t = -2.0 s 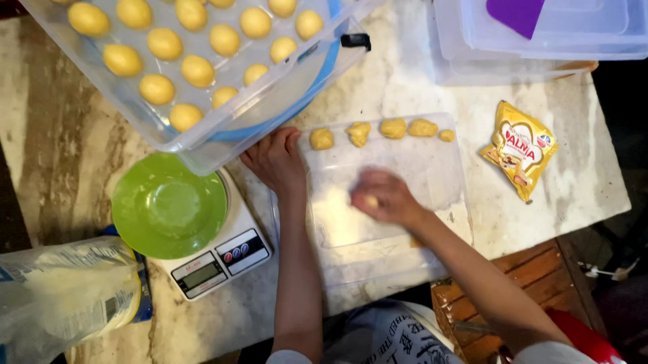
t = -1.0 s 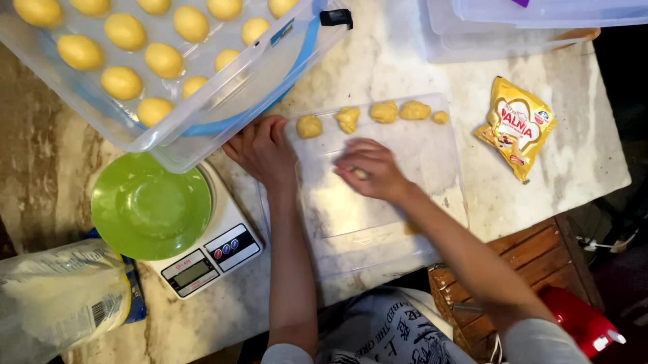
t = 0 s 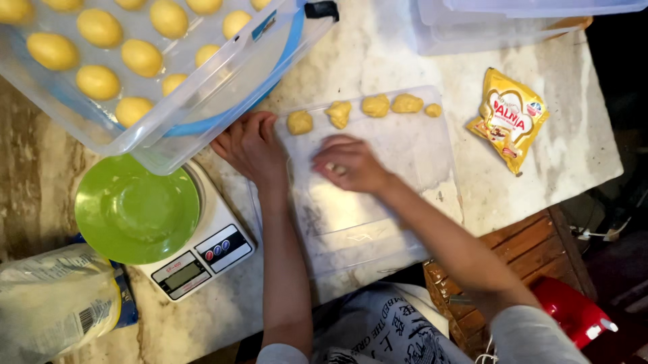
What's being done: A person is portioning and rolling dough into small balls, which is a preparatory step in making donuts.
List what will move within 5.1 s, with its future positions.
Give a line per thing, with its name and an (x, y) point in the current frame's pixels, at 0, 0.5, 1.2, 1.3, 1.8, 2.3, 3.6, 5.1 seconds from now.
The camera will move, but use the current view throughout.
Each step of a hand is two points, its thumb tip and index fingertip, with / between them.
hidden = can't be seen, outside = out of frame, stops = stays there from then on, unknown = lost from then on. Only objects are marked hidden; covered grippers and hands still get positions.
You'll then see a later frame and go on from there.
small yellow dough ball: (338, 169) (343, 174) (350, 182) (351, 183) (317, 190) hidden (335, 201) (387, 287)
left hand: (279, 111)/(269, 114) (279, 112)/(269, 116) (275, 109)/(267, 113) (277, 110)/(269, 115) (275, 111)/(265, 115) (276, 109)/(267, 114) (270, 111)/(263, 113) (401, 319)/(372, 263)
right hand: (316, 169)/(315, 167) (319, 234)/(322, 234) (320, 236)/(323, 234) (338, 187)/(334, 187) (299, 197)/(301, 195) (337, 205)/(329, 204) (325, 219)/(343, 185) (426, 347)/(418, 335)

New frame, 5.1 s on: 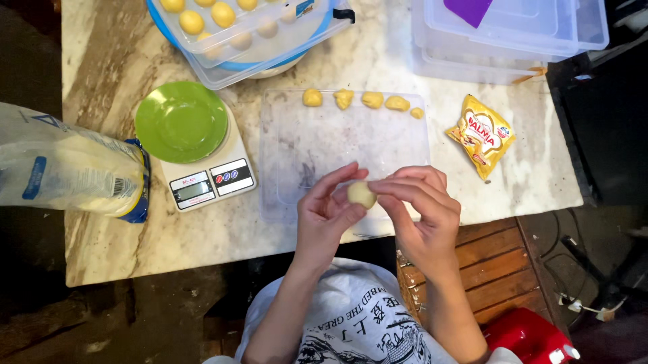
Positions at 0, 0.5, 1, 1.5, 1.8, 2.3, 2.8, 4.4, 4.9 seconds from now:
small yellow dough ball: (361, 194) (367, 213) (373, 218) (366, 219) (367, 221) (366, 225) (367, 220) (421, 194) (411, 187)
left hand: (367, 207)/(353, 166) (364, 217)/(376, 192) (370, 232)/(380, 192) (385, 247)/(370, 200) (384, 244)/(368, 202) (355, 228)/(379, 206) (375, 241)/(371, 199) unknown
right hand: (378, 193)/(374, 188) (378, 218)/(376, 206) (382, 221)/(384, 213) (393, 226)/(391, 208) (381, 228)/(384, 217) (383, 231)/(381, 216) (381, 228)/(384, 209) (421, 200)/(424, 182) (412, 192)/(410, 180)

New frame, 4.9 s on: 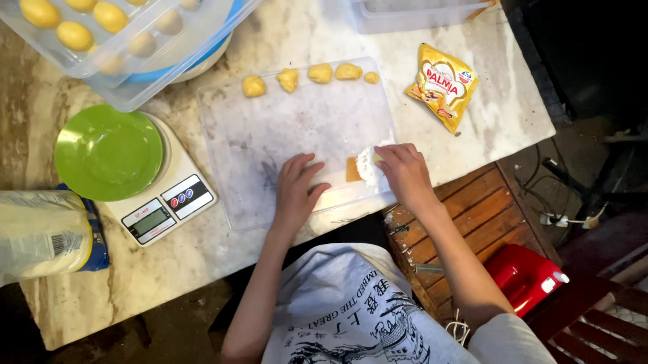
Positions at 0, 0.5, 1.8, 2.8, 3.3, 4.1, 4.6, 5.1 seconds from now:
small yellow dough ball: (378, 157) (390, 152) outside outside outside hidden hidden hidden
small yellow dough ball: hidden hidden hidden outside (288, 27) (306, 146) (302, 139) (302, 141)
left hand: (330, 184)/(322, 163) (331, 184)/(321, 164) (270, 205)/(264, 192) (259, 201)/(255, 193) (258, 203)/(254, 192) (224, 94)/(228, 82) (234, 80)/(234, 86) (236, 78)/(233, 83)
right hand: (379, 162)/(375, 149) (391, 162)/(389, 147) outside outside outside (311, 151)/(293, 129) (304, 137)/(312, 103) (296, 140)/(304, 112)

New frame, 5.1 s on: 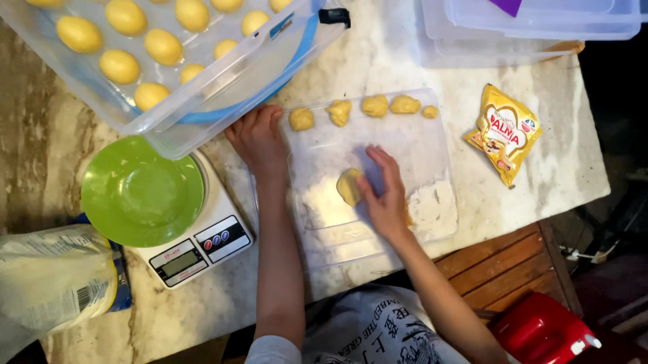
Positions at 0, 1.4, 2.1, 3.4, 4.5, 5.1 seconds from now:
small yellow dough ball: (350, 186) (325, 212) hidden (339, 170) hidden (335, 218)
right hand: (344, 185)/(356, 154) (312, 204)/(313, 204) (344, 201)/(335, 200) (321, 179)/(324, 178) (321, 213)/(322, 211) (315, 215)/(320, 215)

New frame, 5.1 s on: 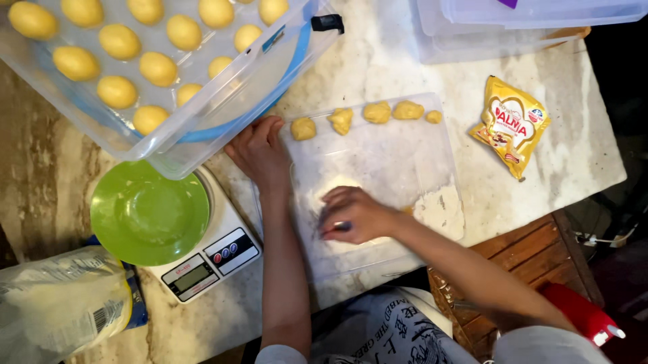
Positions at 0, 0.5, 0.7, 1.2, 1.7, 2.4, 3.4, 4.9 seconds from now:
small yellow dough ball: (339, 225) (338, 175) (351, 214) (321, 199) (338, 179) (340, 212) (381, 282) (426, 345)
left hand: (284, 118)/(279, 121) (283, 117)/(278, 119) (284, 118)/(279, 121) (282, 116)/(278, 118) (283, 115)/(278, 117) (279, 119)/(275, 120) (379, 284)/(367, 244) outside/(418, 314)
right hand: (319, 224)/(324, 224) (318, 186)/(321, 184) (322, 220)/(326, 218) (308, 209)/(309, 206) (319, 193)/(320, 192) (322, 225)/(332, 196) (398, 296)/(399, 292) outside/(460, 363)

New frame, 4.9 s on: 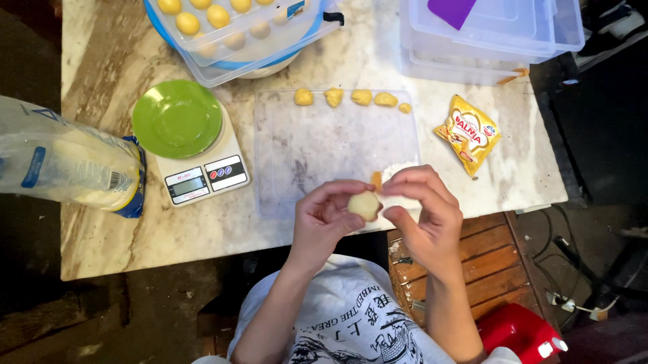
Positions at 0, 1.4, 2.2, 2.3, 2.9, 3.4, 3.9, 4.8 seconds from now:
small yellow dough ball: (363, 206) (365, 203) (382, 203) (410, 186) (407, 183) (408, 171) outside outside
left hand: (367, 219)/(363, 188) (374, 223)/(360, 189) (398, 233)/(366, 164) (390, 234)/(369, 178) (363, 220)/(361, 218) (342, 215)/(340, 205) (296, 221)/(291, 207) (294, 218)/(288, 203)
right hand: (379, 205)/(381, 197) (399, 200)/(398, 192) (371, 199)/(380, 191) (395, 188)/(408, 176) (407, 187)/(402, 176) (413, 169)/(410, 156) outside outside

